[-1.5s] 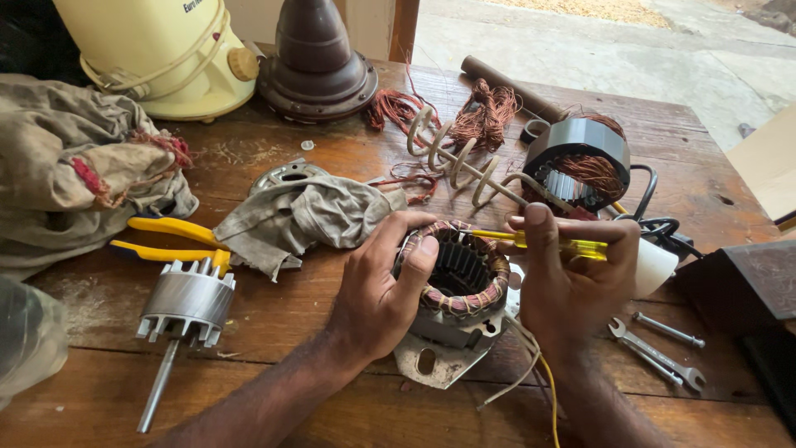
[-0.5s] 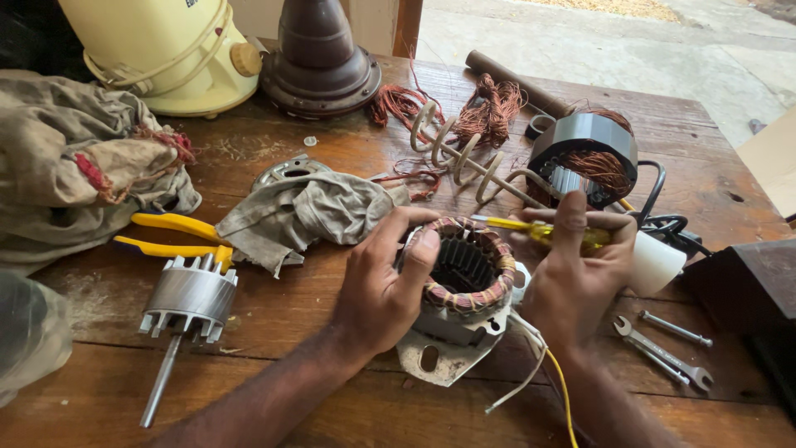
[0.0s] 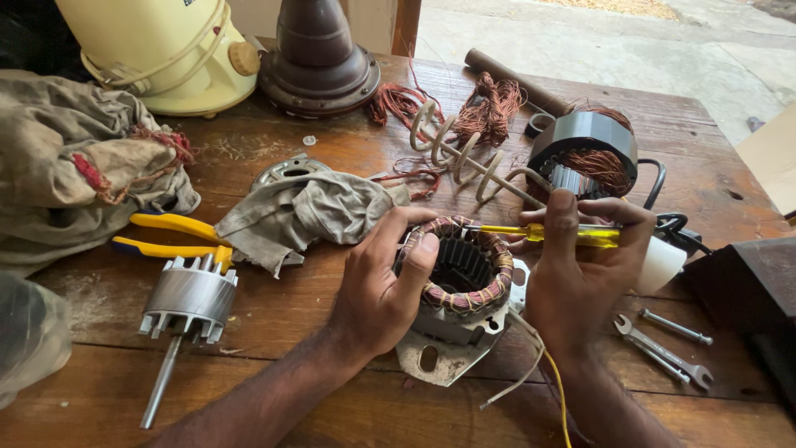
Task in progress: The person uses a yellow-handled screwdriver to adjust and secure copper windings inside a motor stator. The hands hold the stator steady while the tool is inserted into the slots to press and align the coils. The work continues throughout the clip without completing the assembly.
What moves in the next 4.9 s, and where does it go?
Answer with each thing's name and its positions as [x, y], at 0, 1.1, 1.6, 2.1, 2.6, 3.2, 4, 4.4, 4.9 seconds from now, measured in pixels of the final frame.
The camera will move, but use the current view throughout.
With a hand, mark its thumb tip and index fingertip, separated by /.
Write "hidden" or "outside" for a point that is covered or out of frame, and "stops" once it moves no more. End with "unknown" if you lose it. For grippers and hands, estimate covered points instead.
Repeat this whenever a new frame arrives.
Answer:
yellow-handled screwdriver: [542, 233] [538, 224] [554, 197] [533, 214] [556, 249] [547, 268] [543, 283] [526, 275] [529, 284]
copper-wound motor stator on metal bracket: [455, 286] [457, 286] [457, 286] [457, 286] [464, 306] stops
left hand: [430, 239]/[433, 220] [431, 236]/[434, 222] [417, 231]/[434, 213] [402, 217]/[435, 232] [420, 259]/[441, 240] [419, 259]/[451, 240] [417, 262]/[436, 244] stops
right hand: [564, 199]/[588, 206] [565, 199]/[567, 209] [563, 198]/[603, 179] [531, 212]/[577, 171] [561, 237]/[628, 209] [540, 255]/[585, 230] [530, 266]/[586, 253] [507, 270]/[563, 258] [512, 274]/[569, 267]

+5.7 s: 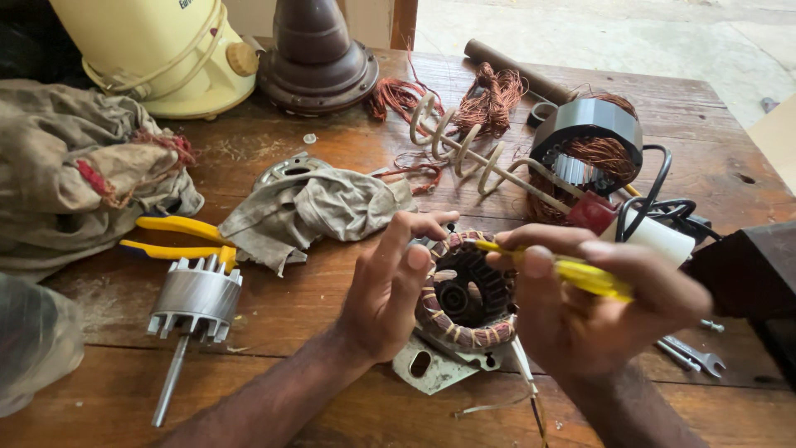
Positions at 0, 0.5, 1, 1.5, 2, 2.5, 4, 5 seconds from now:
yellow-handled screwdriver: [553, 266] [526, 269] [524, 274] [524, 267] [520, 221] [520, 234] [536, 252] [523, 241]
copper-wound motor stator on metal bracket: [466, 304] [464, 305] [463, 304] [464, 303] [464, 303] [464, 303] [448, 291] [448, 297]
left hand: [423, 249]/[441, 225] [417, 253]/[447, 225] [419, 252]/[446, 227] [423, 253]/[446, 227] [416, 248]/[445, 220] [416, 251]/[447, 222] [391, 208]/[420, 224] [392, 226]/[414, 240]
right hand: [535, 252]/[600, 245] [502, 258]/[566, 247] [501, 257]/[565, 255] [509, 251]/[560, 242] [525, 201]/[541, 183] [527, 210]/[543, 194] [529, 234]/[556, 226] [527, 212]/[552, 231]

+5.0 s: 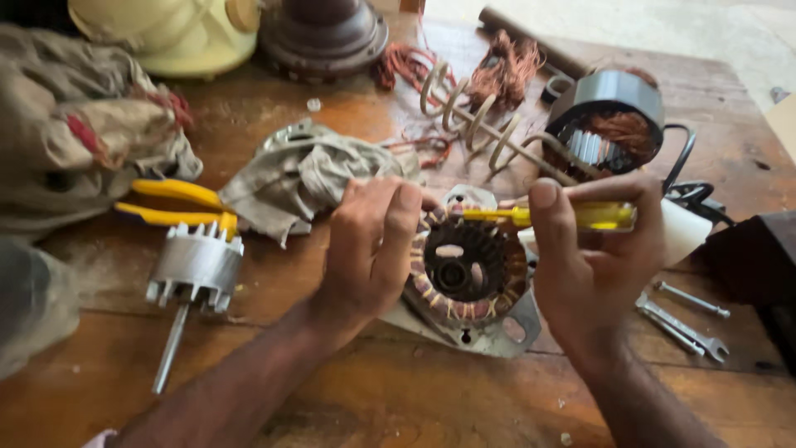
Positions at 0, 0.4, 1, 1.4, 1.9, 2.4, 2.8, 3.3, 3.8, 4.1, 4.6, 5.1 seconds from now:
yellow-handled screwdriver: [542, 217] [536, 229] [509, 253] [528, 244] [529, 239] [528, 241] [522, 245] [610, 192] [617, 192] [609, 198] [582, 211] [580, 214]
copper-wound motor stator on metal bracket: [463, 271] [462, 270] [454, 267] [465, 273] [464, 273] [462, 270] [462, 270] [466, 264] [470, 267] [480, 267] [477, 266] [484, 266]
left hand: [408, 194]/[428, 212] [410, 194]/[427, 210] [403, 190]/[423, 211] [423, 207]/[442, 220] [415, 196]/[434, 211] [414, 178]/[432, 213] [411, 177]/[432, 211] [451, 228]/[474, 196] [379, 155]/[401, 174] [400, 179]/[417, 179] [416, 188]/[429, 191] [444, 239]/[442, 205]
right hand: [549, 185]/[574, 207] [531, 199]/[559, 204] [496, 233]/[517, 258] [490, 220]/[509, 236] [535, 195]/[547, 229] [534, 202]/[548, 230] [512, 211]/[526, 231] [658, 146]/[637, 180] [663, 145]/[645, 177] [650, 151]/[638, 182] [613, 164]/[608, 193] [606, 166]/[603, 194]

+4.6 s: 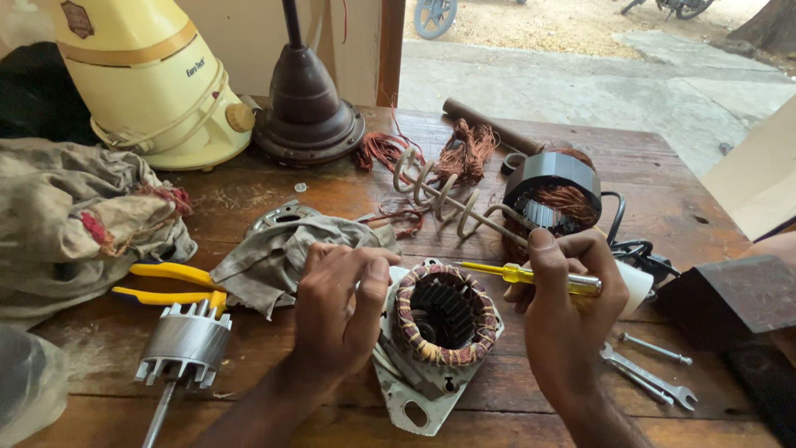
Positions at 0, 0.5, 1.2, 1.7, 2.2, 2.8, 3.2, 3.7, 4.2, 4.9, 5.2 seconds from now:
yellow-handled screwdriver: [525, 275] [523, 278] [526, 274] [534, 280] [510, 294] [465, 308] [516, 255] [524, 258] [519, 274] [470, 322] [473, 331]
copper-wound motor stator on metal bracket: [438, 330] [441, 330] [439, 332] [438, 331] [432, 332] [433, 331] [431, 341] [429, 344] [431, 340] [430, 339] [424, 338]
left hand: [380, 264]/[394, 265] [405, 308]/[404, 277] [420, 314]/[410, 287] [417, 308]/[417, 279] [415, 305]/[416, 277] [431, 313]/[427, 267] [425, 300]/[417, 279] [414, 295]/[423, 257] [402, 270]/[415, 264] [371, 248]/[430, 262] [370, 244]/[429, 263]
right hand: [542, 236]/[544, 259] [537, 238]/[541, 260] [551, 232]/[541, 264] [563, 234]/[550, 270] [524, 255]/[512, 283] [457, 303]/[479, 333] [523, 239]/[511, 240] [503, 260]/[513, 238] [498, 261]/[517, 250] [444, 301]/[473, 306] [452, 306]/[478, 309]

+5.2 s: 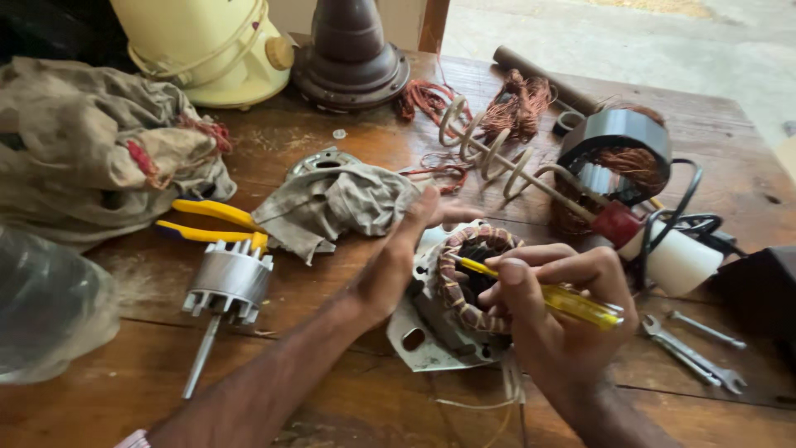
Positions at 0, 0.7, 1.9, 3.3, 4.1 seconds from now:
yellow-handled screwdriver: [535, 291] [521, 311] [574, 262] [564, 263] [568, 266]
left hand: [426, 192]/[481, 219] [431, 192]/[477, 226] [450, 253]/[488, 214] stops
right hand: [514, 263]/[542, 269] [486, 274]/[520, 297] [557, 227]/[575, 241] [558, 232]/[555, 237] [550, 230]/[553, 244]

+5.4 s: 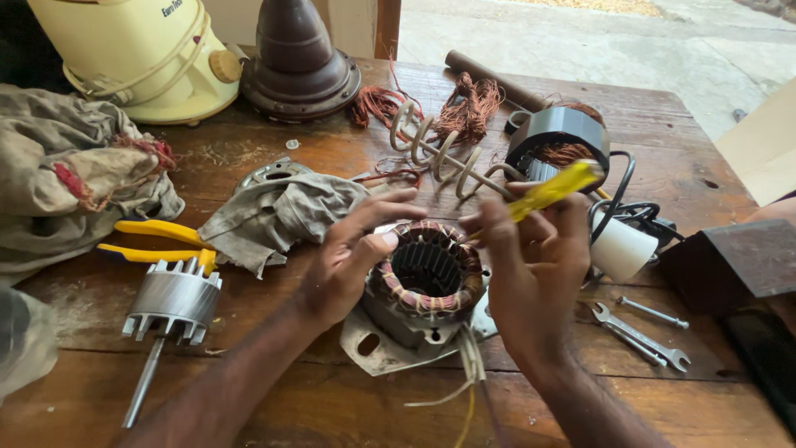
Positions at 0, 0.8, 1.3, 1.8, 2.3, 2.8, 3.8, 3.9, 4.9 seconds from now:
yellow-handled screwdriver: [529, 202] [484, 234] [483, 231] [468, 236] [483, 233] [496, 243] [517, 214] [513, 216] [499, 222]
copper-wound motor stator on metal bracket: [425, 286] [418, 287] [419, 287] [414, 286] [417, 303] stops
left hand: [390, 242]/[418, 217] [373, 226]/[410, 219] [371, 225]/[408, 221] [371, 233]/[405, 218] [374, 247]/[417, 226] [375, 242]/[416, 228] [406, 258]/[438, 240] [417, 255]/[430, 233] [417, 257]/[434, 239]
right hand: [497, 205]/[516, 190] [461, 232]/[470, 220] [464, 220]/[471, 226] [447, 235]/[460, 226] [465, 220]/[474, 228] [479, 218]/[475, 230] [490, 213]/[488, 197] [474, 213]/[480, 194] [448, 232]/[463, 215]

